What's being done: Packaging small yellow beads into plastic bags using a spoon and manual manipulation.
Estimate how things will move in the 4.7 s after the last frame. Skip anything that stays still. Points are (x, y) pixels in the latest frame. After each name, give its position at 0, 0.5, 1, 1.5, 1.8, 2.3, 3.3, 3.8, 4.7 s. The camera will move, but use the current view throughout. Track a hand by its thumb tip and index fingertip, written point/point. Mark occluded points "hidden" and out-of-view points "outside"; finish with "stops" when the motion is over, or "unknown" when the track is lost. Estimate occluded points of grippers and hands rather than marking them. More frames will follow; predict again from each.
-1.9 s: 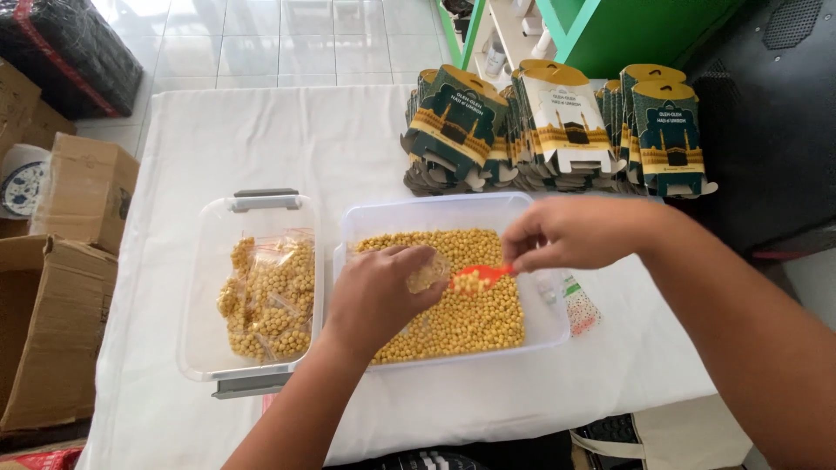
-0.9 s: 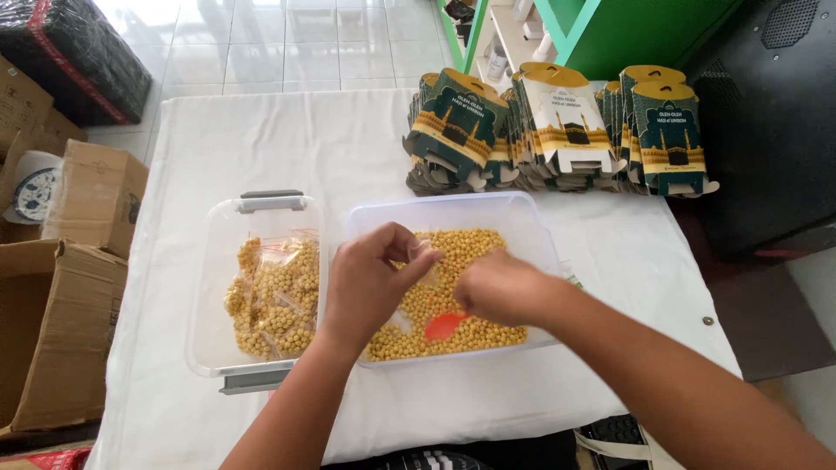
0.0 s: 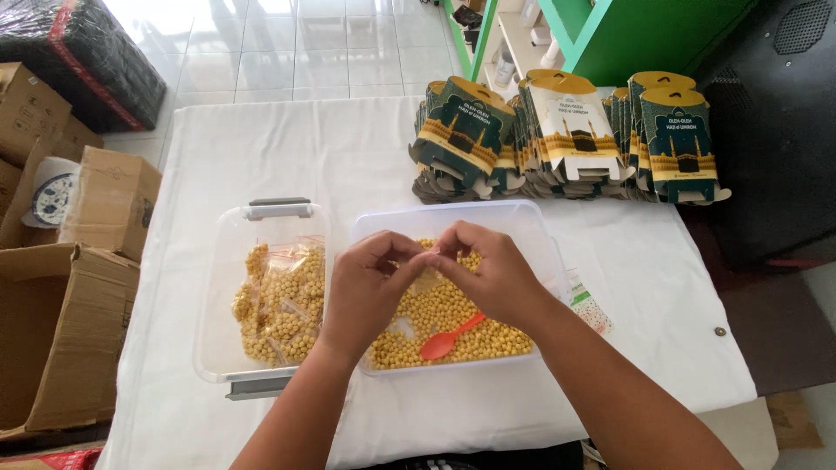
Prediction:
small clear zip bag: (426, 274) (431, 263) (433, 262) (433, 265) (434, 269) (431, 270) (268, 254) stops
left hand: (432, 256)/(424, 258) (422, 249)/(418, 248) (416, 245)/(416, 248) (423, 254)/(420, 256) (427, 260)/(427, 261) (420, 254)/(417, 259) (286, 376)/(281, 382) (299, 433)/(302, 423) (251, 455)/(251, 446)
right hand: (428, 261)/(434, 262) (441, 247)/(445, 249) (447, 242)/(451, 248) (440, 251)/(445, 256) (437, 259)/(441, 260) (434, 256)/(441, 262) (442, 257)/(461, 262) (442, 267)/(458, 269) (454, 245)/(461, 257)

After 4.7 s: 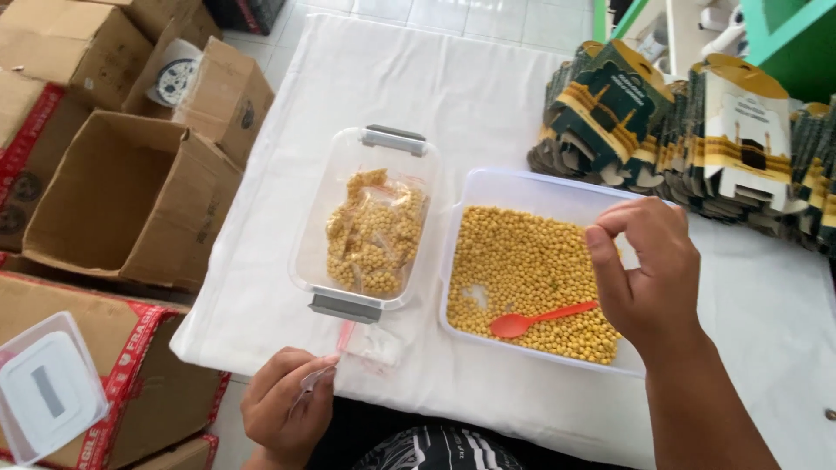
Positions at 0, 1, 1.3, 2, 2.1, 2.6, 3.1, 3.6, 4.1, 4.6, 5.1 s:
small clear zip bag: (311, 384) (579, 244) (579, 265) (569, 258) (569, 258) (573, 264) (566, 258) (568, 260) (567, 259) (577, 250) (574, 263)
left hand: (330, 367)/(330, 359) (574, 245)/(567, 234) (585, 270)/(581, 257) (575, 269)/(576, 255) (573, 273)/(571, 254) (577, 269)/(571, 257) (568, 260)/(572, 254) (567, 263)/(558, 267) (563, 258)/(556, 263) (573, 270)/(597, 231) (582, 280)/(583, 247)
right hand: (596, 227)/(597, 243) (584, 248)/(579, 261) (564, 255)/(567, 277) (568, 253)/(561, 265) (568, 254)/(559, 265) (564, 258)/(556, 269) (558, 259)/(563, 268) (568, 257)/(569, 272) (571, 256)/(570, 272) (584, 260)/(585, 239) (580, 255)/(581, 266)

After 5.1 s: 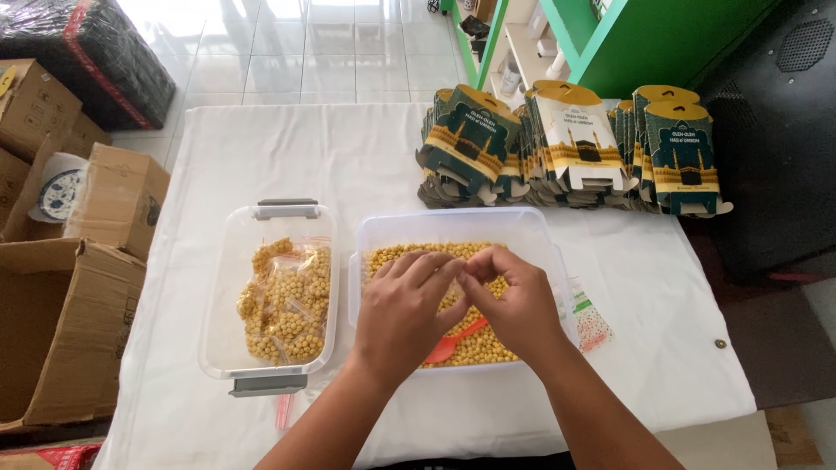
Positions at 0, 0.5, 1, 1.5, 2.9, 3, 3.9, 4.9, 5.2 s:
red plastic spoon: (458, 337) (458, 337) (458, 337) (458, 337) (461, 337) (462, 332) (487, 249) (456, 253) (487, 241)
small clear zip bag: (456, 281) (461, 283) (468, 283) (455, 286) (426, 255) (425, 257) (429, 270) (425, 272) (426, 262)
left hand: (469, 293)/(460, 265) (467, 292)/(466, 266) (468, 292)/(469, 275) (462, 288)/(467, 273) (434, 264)/(430, 240) (433, 265)/(431, 241) (441, 281)/(437, 255) (443, 281)/(432, 252) (439, 268)/(426, 244)
right hand: (456, 272)/(461, 282) (462, 282)/(470, 270) (464, 282)/(461, 271) (465, 285)/(454, 258) (474, 333)/(470, 333) (479, 325)/(476, 328) (507, 232)/(511, 251) (474, 240)/(493, 263) (511, 223)/(517, 247)

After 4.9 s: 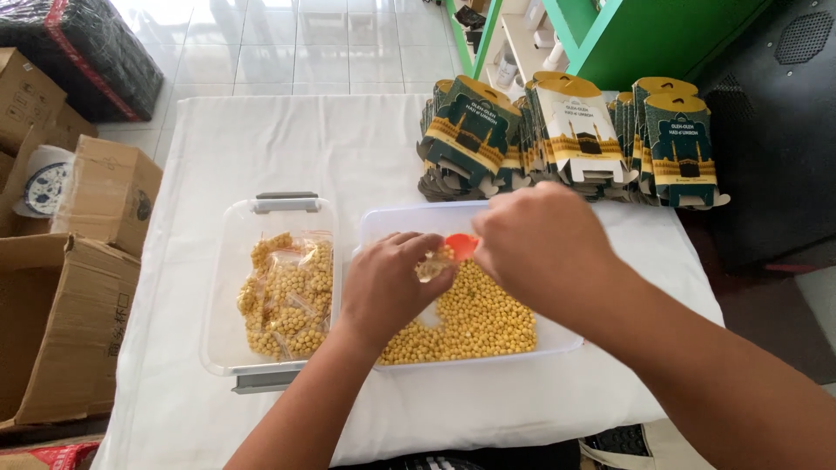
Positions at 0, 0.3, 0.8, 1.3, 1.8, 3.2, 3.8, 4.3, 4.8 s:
red plastic spoon: (470, 244) (499, 232) (477, 323) (505, 262) (470, 255) (499, 288) (485, 252) (456, 307) (475, 333)
small clear zip bag: (434, 264) (435, 253) (438, 253) (441, 269) (438, 274) (436, 264) (439, 272) (427, 236) (436, 259)
left hand: (453, 273)/(441, 243) (449, 260)/(435, 235) (452, 264)/(440, 240) (455, 278)/(442, 254) (450, 280)/(440, 260) (449, 272)/(439, 251) (453, 277)/(444, 256) (438, 240)/(429, 211) (446, 268)/(436, 247)
right hand: (487, 231)/(505, 254) (522, 213)/(527, 238) (493, 315)/(491, 318) (523, 254)/(524, 266) (492, 243)/(509, 255) (526, 283)/(522, 294) (498, 245)/(517, 265) (481, 304)/(477, 313) (498, 331)/(493, 331)

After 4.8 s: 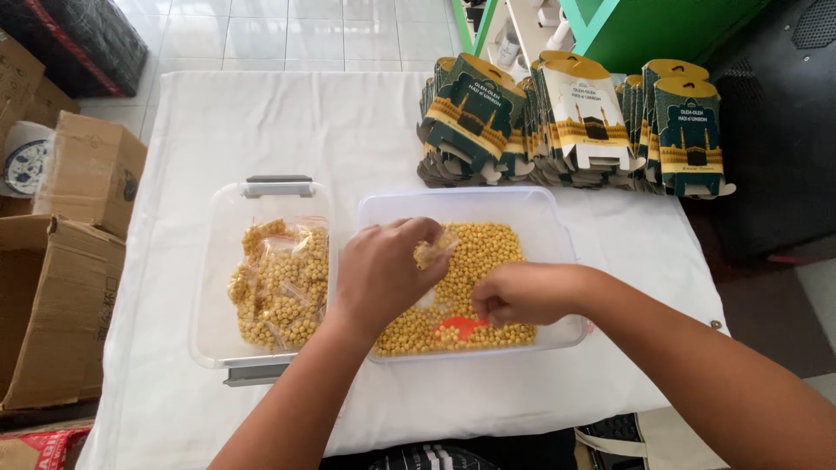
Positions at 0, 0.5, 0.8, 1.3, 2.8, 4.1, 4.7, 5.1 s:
red plastic spoon: (473, 325) (501, 264) (493, 250) (460, 310) (452, 323) stops
small clear zip bag: (434, 249) (437, 259) (441, 262) (436, 246) (451, 246) (456, 254) (438, 246) (400, 244)
left hand: (445, 259)/(435, 237) (449, 269)/(438, 244) (447, 273)/(440, 250) (450, 254)/(426, 243) (435, 229)/(436, 229) (451, 245)/(446, 241) (421, 226)/(425, 229) (375, 207)/(379, 213)
right hand: (496, 323)/(491, 322) (529, 266)/(527, 274) (507, 245)/(519, 264) (479, 309)/(479, 299) (468, 230)/(471, 234) (458, 241)/(460, 245) (475, 234)/(476, 240) (461, 239)/(473, 251)

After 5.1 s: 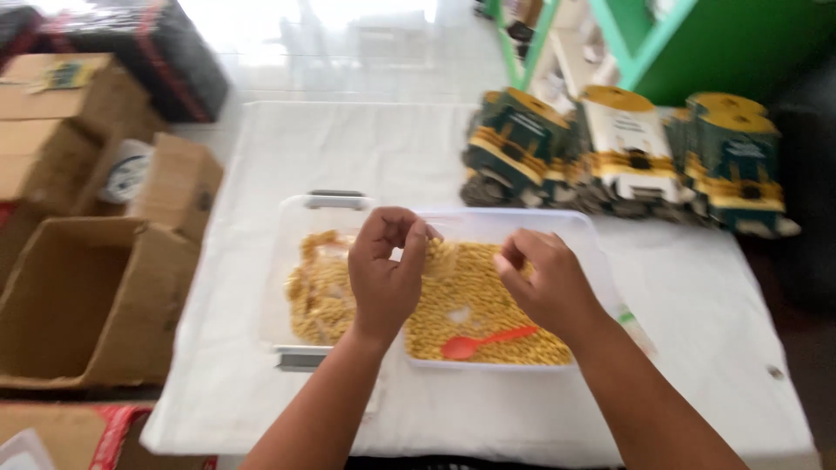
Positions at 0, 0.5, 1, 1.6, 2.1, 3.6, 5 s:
small clear zip bag: (439, 256) (345, 252) hidden hidden hidden hidden hidden
small clear zip bag: hidden hidden hidden (332, 400) (309, 407) (492, 263) (484, 262)
left hand: (419, 221)/(422, 227) (328, 244)/(326, 219) (332, 419)/(336, 403) (321, 408)/(327, 406) (302, 408)/(298, 412) (493, 268)/(492, 271) (496, 283)/(493, 285)
right hand: (497, 258)/(508, 270) (478, 282)/(492, 291) (486, 292)/(499, 298) (488, 293)/(501, 300) (481, 292)/(493, 300) (484, 273)/(492, 282) (491, 271)/(498, 278)

